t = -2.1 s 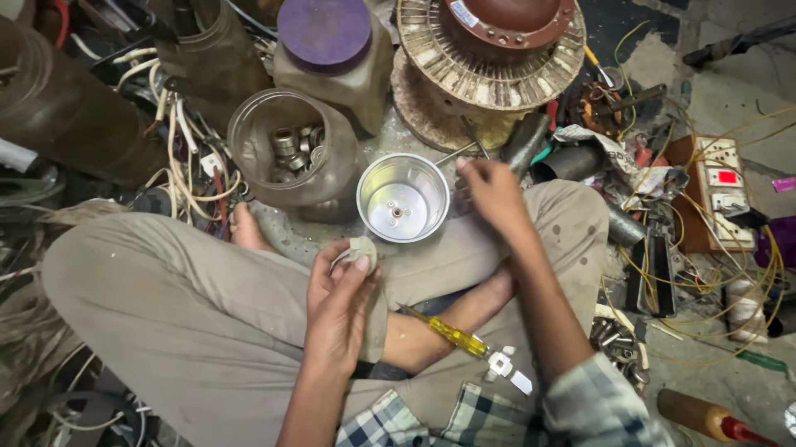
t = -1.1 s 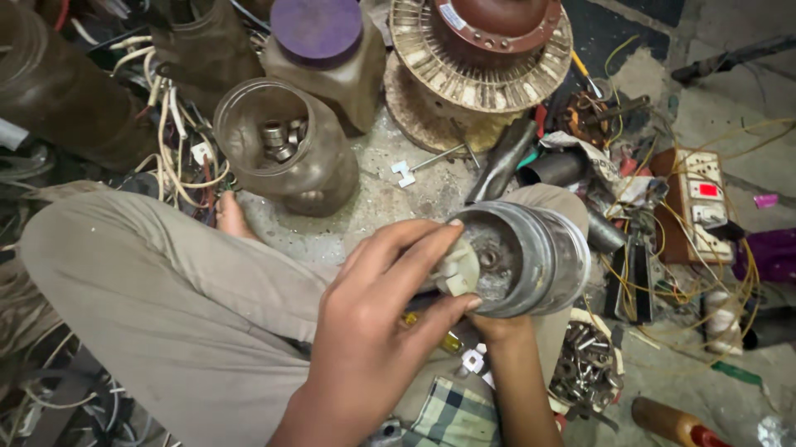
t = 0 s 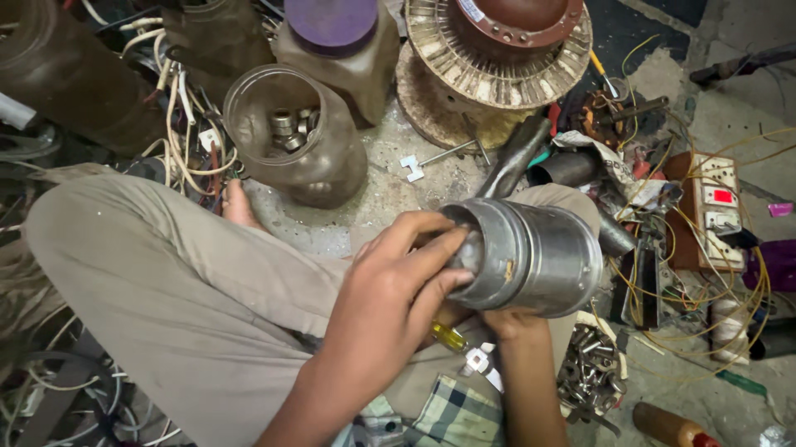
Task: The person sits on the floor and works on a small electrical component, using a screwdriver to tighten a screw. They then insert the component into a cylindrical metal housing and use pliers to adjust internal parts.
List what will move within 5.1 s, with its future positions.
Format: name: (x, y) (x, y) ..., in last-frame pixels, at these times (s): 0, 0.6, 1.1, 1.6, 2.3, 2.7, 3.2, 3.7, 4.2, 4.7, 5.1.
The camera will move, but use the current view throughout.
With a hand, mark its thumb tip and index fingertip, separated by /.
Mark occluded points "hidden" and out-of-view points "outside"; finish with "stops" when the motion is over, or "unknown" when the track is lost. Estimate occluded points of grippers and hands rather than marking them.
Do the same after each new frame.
steel mixer jar: (522, 257) (396, 235) (423, 242) (415, 246) (401, 252) (402, 253) (424, 247) (437, 257) (415, 266) stops
metal mixer blade: (479, 361) (479, 361) (467, 358) (478, 348) hidden hidden (401, 258) (415, 262) hidden hidden hidden
small metal nut: (517, 359) (517, 359) (517, 359) (517, 359) (517, 359) (517, 359) (525, 356) (512, 304) hidden hidden hidden
left hand: (466, 275)/(463, 232) (347, 240)/(380, 225) (348, 238)/(399, 237) (345, 233)/(391, 230) (350, 234)/(390, 232) (353, 234)/(391, 232) (359, 234)/(402, 237) (370, 238)/(412, 240) (368, 243)/(413, 247) (373, 246)/(415, 250) (375, 246)/(415, 250)
right hand: (501, 253)/(480, 239) (596, 268)/(580, 262) (467, 381)/(479, 338) (521, 364)/(523, 330) (401, 251)/(402, 228) (401, 251)/(406, 240) (517, 349)/(526, 327) (500, 316)/(494, 294) (423, 280)/(423, 248) (427, 288)/(434, 260) (433, 297)/(425, 270)

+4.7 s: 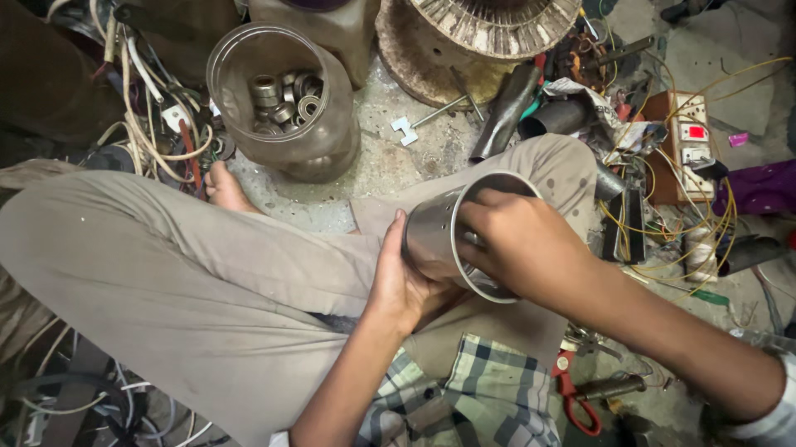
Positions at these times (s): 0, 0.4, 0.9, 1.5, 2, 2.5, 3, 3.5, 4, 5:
right hand: (469, 255)/(472, 226) (474, 263)/(462, 237) (470, 258)/(465, 235) (469, 258)/(456, 230) (467, 258)/(454, 239) (462, 254)/(455, 235) (464, 257)/(455, 234) (482, 260)/(462, 242) (485, 260)/(462, 238) (474, 260)/(461, 238)

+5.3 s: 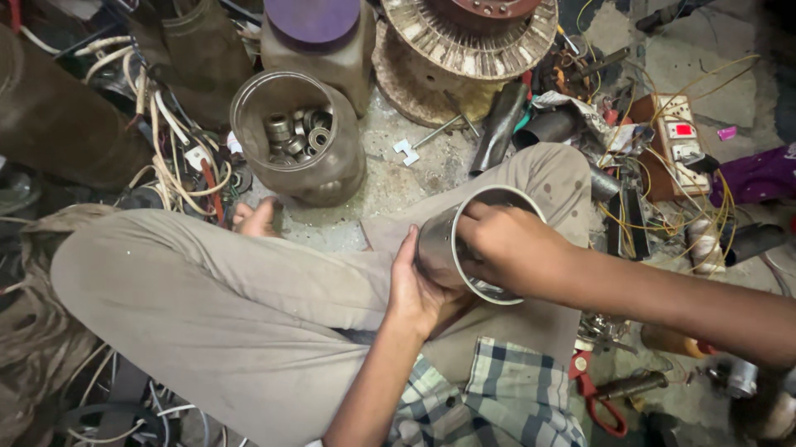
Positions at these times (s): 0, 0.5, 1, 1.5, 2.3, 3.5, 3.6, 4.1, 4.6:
steel mixer jar: (465, 245) (467, 246) (471, 248) (471, 249) (475, 253) (547, 312) (541, 315) (525, 312) (524, 311)
left hand: (409, 231)/(444, 227) (408, 232)/(444, 228) (412, 232)/(448, 229) (413, 231)/(451, 229) (415, 233)/(451, 231) (476, 290)/(486, 287) (478, 291)/(480, 296) (482, 281)/(487, 272) (488, 280)/(489, 277)
right hand: (469, 269)/(463, 234) (477, 271)/(469, 234) (489, 266)/(482, 247) (490, 269)/(482, 240) (502, 273)/(483, 247) (533, 292)/(519, 272) (528, 290)/(511, 273) (468, 248)/(447, 276) (492, 243)/(491, 269)

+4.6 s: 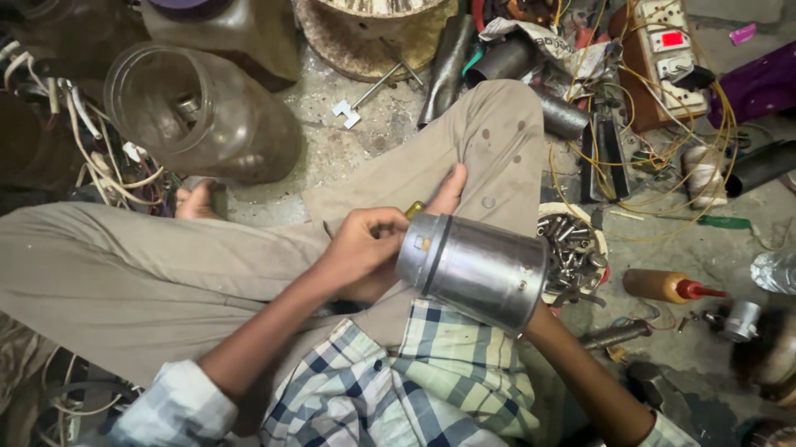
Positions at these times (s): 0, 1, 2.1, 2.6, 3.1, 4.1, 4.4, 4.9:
steel mixer jar: (473, 268) (454, 248) (320, 190) (274, 186) hidden hidden hidden (323, 215)
metal mixer blade: hidden hidden (326, 188) (289, 214) hidden hidden hidden (319, 220)
small metal nut: hidden hidden (326, 187) (289, 214) hidden hidden hidden hidden
left hand: (413, 239)/(418, 235) (395, 198)/(424, 207) (313, 188)/(362, 181) (430, 182)/(491, 200) (432, 165)/(485, 205) (415, 159)/(459, 185) (414, 161)/(454, 185) (401, 168)/(439, 185)
right hand: (450, 198)/(448, 226) (440, 250)/(436, 219) (581, 374)/(591, 378) (580, 341)/(594, 340) (619, 95)/(619, 89) (569, 39)/(577, 52) (561, 57)/(574, 59) outside

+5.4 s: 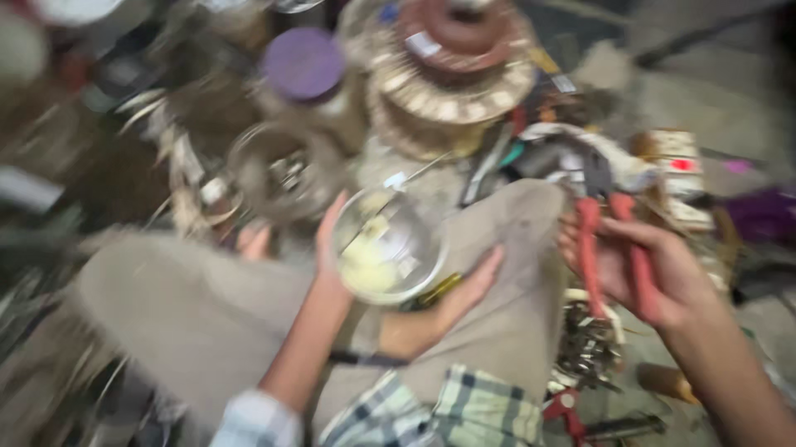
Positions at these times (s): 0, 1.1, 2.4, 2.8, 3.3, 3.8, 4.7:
steel mixer jar: (388, 245) (396, 256) (456, 301) (472, 362) (420, 307) (412, 279) (416, 277)
metal mixer blade: (376, 231) hidden hidden hidden hidden (389, 267) hidden
red-handled pliers: (609, 230) (396, 340) (483, 420) outside (475, 394) (473, 408) (473, 408)
left hand: (344, 198)/(376, 200) (337, 196)/(361, 199) (438, 231)/(429, 224) (437, 273)/(423, 264) (373, 241)/(400, 242) (344, 243)/(375, 233) (349, 240)/(379, 235)
right hand: (612, 228)/(583, 219) (424, 363)/(361, 317) outside/(444, 429) outside/(426, 410) outside/(464, 400) (430, 340)/(411, 301) (433, 313)/(417, 298)

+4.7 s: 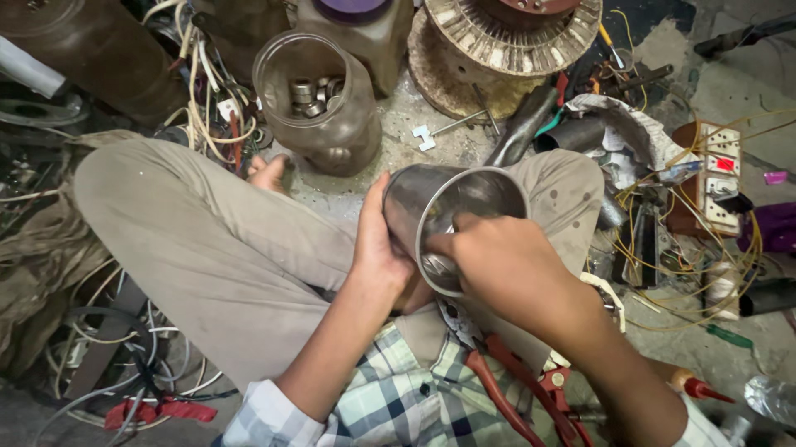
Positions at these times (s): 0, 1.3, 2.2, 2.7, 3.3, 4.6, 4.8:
steel mixer jar: (448, 226) (444, 222) (532, 273) (490, 283) (348, 243) (321, 258) (321, 258)
white plastic coupler with shaft: hidden hidden (538, 280) (463, 237) hidden hidden hidden
left hand: (383, 173)/(415, 174) (373, 169)/(406, 169) (592, 355)/(526, 189) (480, 272)/(429, 167) (253, 199)/(295, 156) (244, 219)/(280, 203) (242, 218)/(280, 203)
right hand: (466, 263)/(450, 246) (461, 251)/(454, 238) (476, 278)/(467, 269) (482, 264)/(471, 259) (548, 247)/(564, 229) (455, 170)/(457, 167) (455, 176)/(455, 169)

